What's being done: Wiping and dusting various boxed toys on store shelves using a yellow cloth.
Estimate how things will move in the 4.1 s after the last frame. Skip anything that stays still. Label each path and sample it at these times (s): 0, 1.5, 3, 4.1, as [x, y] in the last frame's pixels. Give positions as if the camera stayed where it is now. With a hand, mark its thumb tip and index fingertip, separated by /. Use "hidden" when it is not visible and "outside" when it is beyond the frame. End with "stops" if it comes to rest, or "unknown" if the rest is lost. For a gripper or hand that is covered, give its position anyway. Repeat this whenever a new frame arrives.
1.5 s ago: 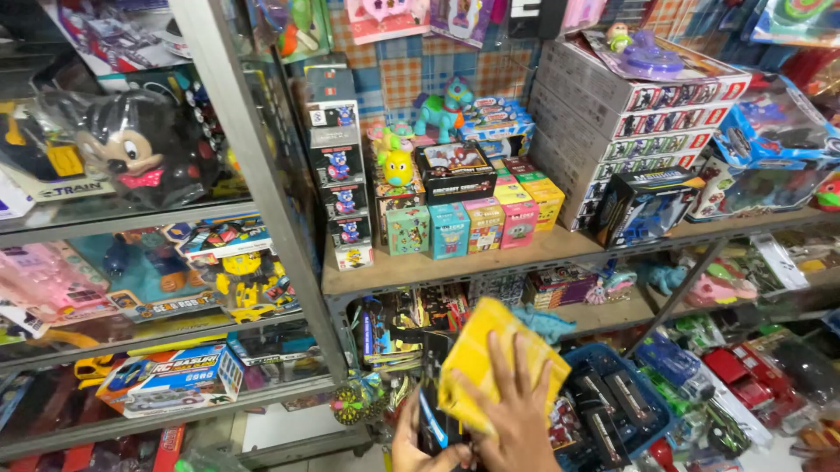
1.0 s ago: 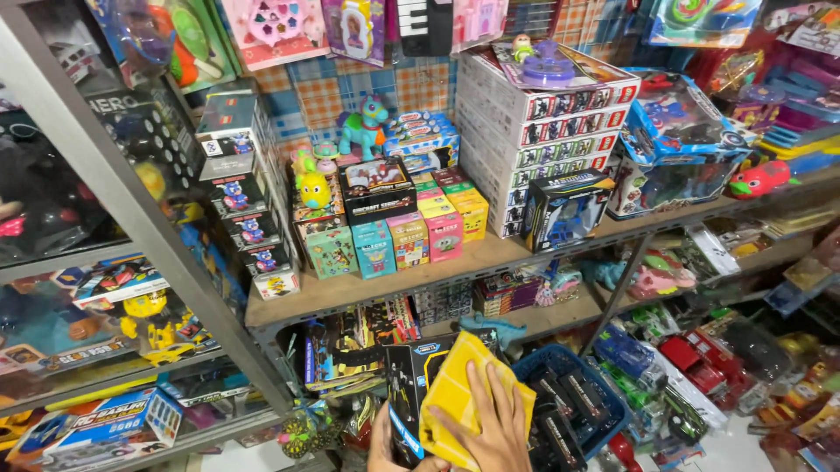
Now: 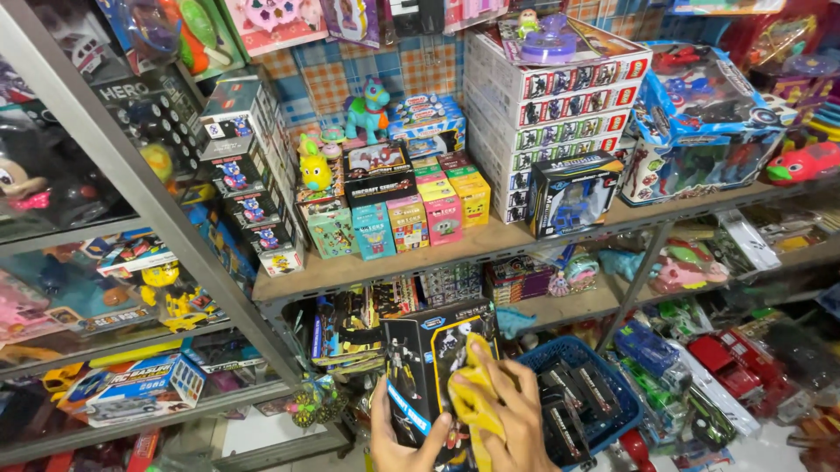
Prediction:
yellow checked cloth: [476, 400] outside outside [210, 422]
black Aircraft Series robot toy box: [436, 380] outside outside [181, 457]
left hand: [443, 416]/[391, 374] outside outside outside
right hand: [479, 423]/[460, 376] outside outside [203, 455]/[177, 412]

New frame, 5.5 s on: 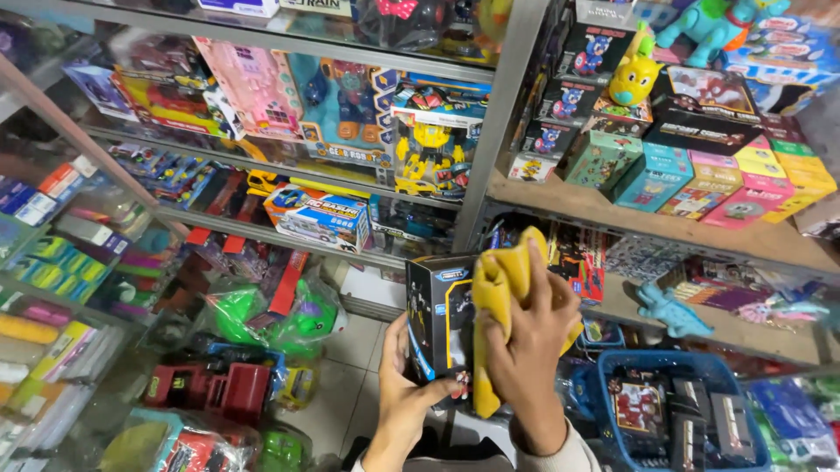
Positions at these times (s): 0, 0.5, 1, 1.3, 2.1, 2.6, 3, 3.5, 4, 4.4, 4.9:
yellow checked cloth: [505, 308] [494, 332] [588, 360] [604, 387] [492, 333] [468, 337] [460, 358] [431, 361] [405, 411] [383, 435] [385, 393]
black Aircraft Series robot toy box: [453, 325] [502, 316] [516, 333] [514, 367] [428, 389] [433, 401] [410, 399] [385, 409] [375, 436] [356, 430] [362, 446]
left hand: [463, 386]/[416, 311] [473, 378]/[447, 315] [473, 347]/[464, 311] [461, 371]/[464, 332] [382, 403]/[390, 383] [383, 429]/[396, 408] [372, 443]/[394, 411] [360, 470]/[384, 432] [356, 463]/[352, 438] [346, 460]/[337, 445] [335, 464]/[330, 438]
right hand: [491, 317]/[496, 279] [485, 359]/[483, 304] [584, 354]/[589, 320] [595, 384]/[589, 369] [496, 345]/[477, 351] [498, 371]/[483, 369] [477, 392]/[467, 375] [454, 379]/[443, 359] [425, 431]/[383, 377] outside [386, 396]/[361, 370]

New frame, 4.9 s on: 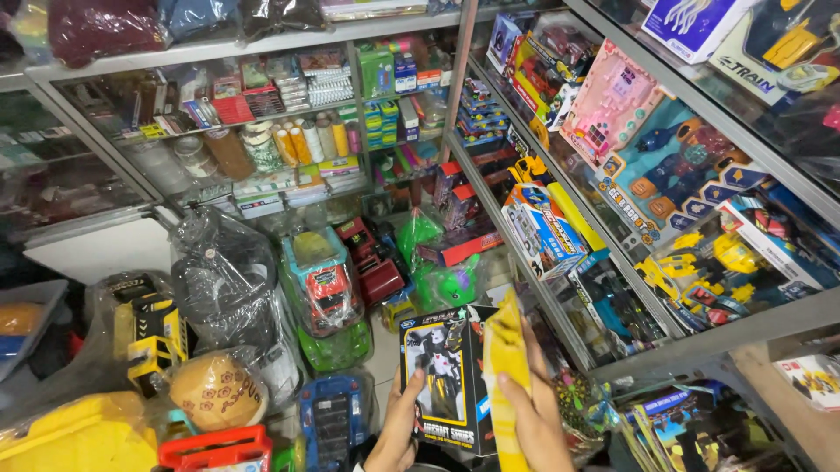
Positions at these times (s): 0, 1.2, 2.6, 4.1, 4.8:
yellow checked cloth: [505, 367] [498, 318] [637, 405] outside outside
black Aircraft Series robot toy box: [449, 380] [445, 338] [570, 371] outside outside
left hand: [421, 370]/[425, 355] [440, 346]/[419, 328] [543, 395]/[544, 351] outside outside
right hand: [507, 369]/[502, 335] [476, 351]/[473, 307] [576, 401]/[603, 357] outside outside

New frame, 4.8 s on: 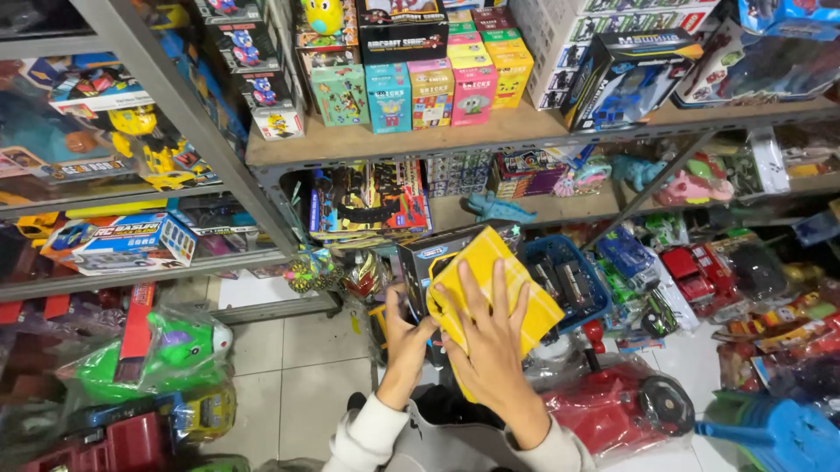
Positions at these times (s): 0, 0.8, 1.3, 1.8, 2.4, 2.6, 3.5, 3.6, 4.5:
yellow checked cloth: [493, 299] [543, 283] [536, 291] [568, 307] [507, 328] [526, 336] [536, 367] [533, 369] [500, 311]
black Aircraft Series robot toy box: [446, 282] [481, 292] [481, 292] [482, 314] [452, 334] [454, 328] [473, 386] [480, 392] [452, 361]
left hand: [443, 313]/[418, 288] [480, 313]/[448, 281] [485, 328]/[454, 287] [431, 314]/[429, 288] [474, 363]/[399, 292] [502, 367]/[394, 276] [481, 433]/[405, 323] [479, 445]/[406, 323] [426, 356]/[415, 292]
right hand: [448, 333]/[439, 288] [502, 318]/[498, 271] [493, 322]/[486, 275] [567, 306]/[548, 289] [509, 335]/[506, 300] [529, 330]/[513, 310] [531, 364]/[492, 352] [519, 361]/[483, 359] [486, 280]/[474, 285]

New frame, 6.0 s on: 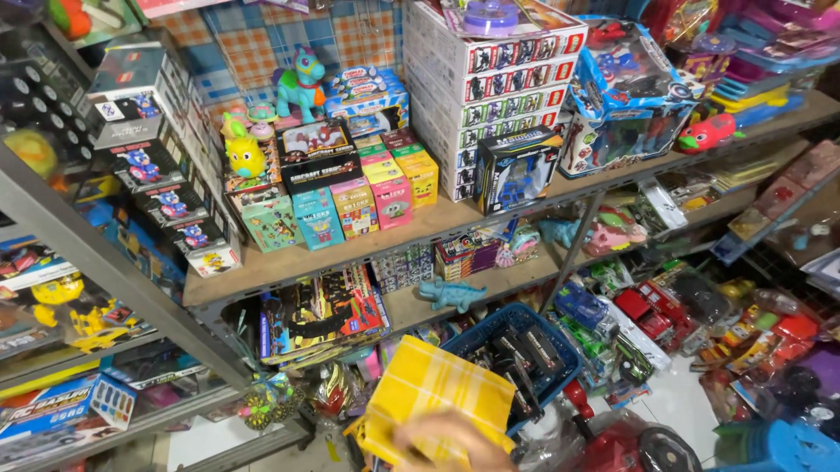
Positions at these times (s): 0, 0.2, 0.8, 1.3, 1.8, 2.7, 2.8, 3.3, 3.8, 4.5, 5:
yellow checked cloth: [437, 400] [438, 396] [440, 387] [442, 379] [459, 393] [394, 381] [393, 371] [395, 371] [377, 418] [400, 412] [425, 436]
black Aircraft Series robot toy box: hidden hidden hidden [431, 441] [412, 417] [327, 381] [324, 384] [298, 403] [305, 367] [302, 399] [341, 401]

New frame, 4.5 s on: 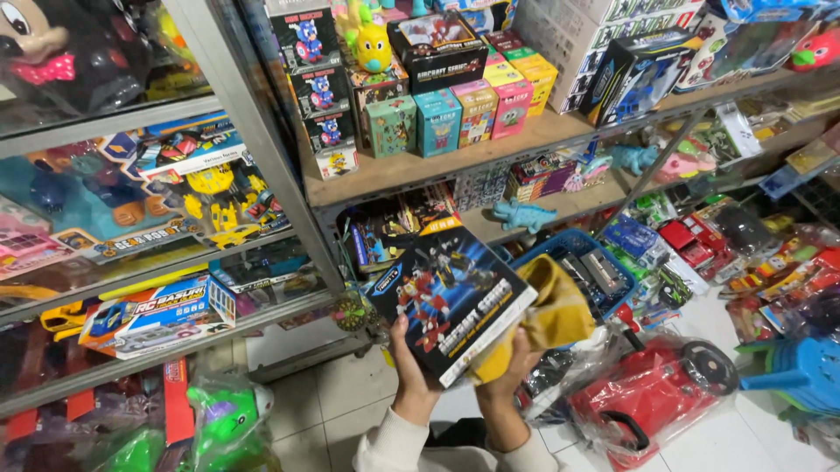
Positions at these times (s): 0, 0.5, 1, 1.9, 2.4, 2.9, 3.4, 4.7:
yellow checked cloth: [545, 312] [559, 336] [563, 292] [648, 331] [603, 283] [599, 317] [609, 319] [611, 296]
black Aircraft Series robot toy box: [449, 299] [477, 304] [500, 295] [583, 356] [572, 339] [564, 320] [582, 340] [529, 337]
left hand: [400, 320]/[420, 300] [429, 321]/[431, 304] [507, 328]/[455, 296] [595, 362]/[556, 311] [543, 339]/[532, 310] [559, 310]/[519, 283] [581, 338]/[537, 288] [508, 337]/[527, 308]
right hand: [521, 334]/[525, 314] [537, 349]/[554, 328] [549, 333]/[538, 294] [631, 319]/[582, 298] [618, 287]/[602, 281] [597, 323]/[593, 290] [612, 315]/[590, 301] [612, 308]/[585, 258]

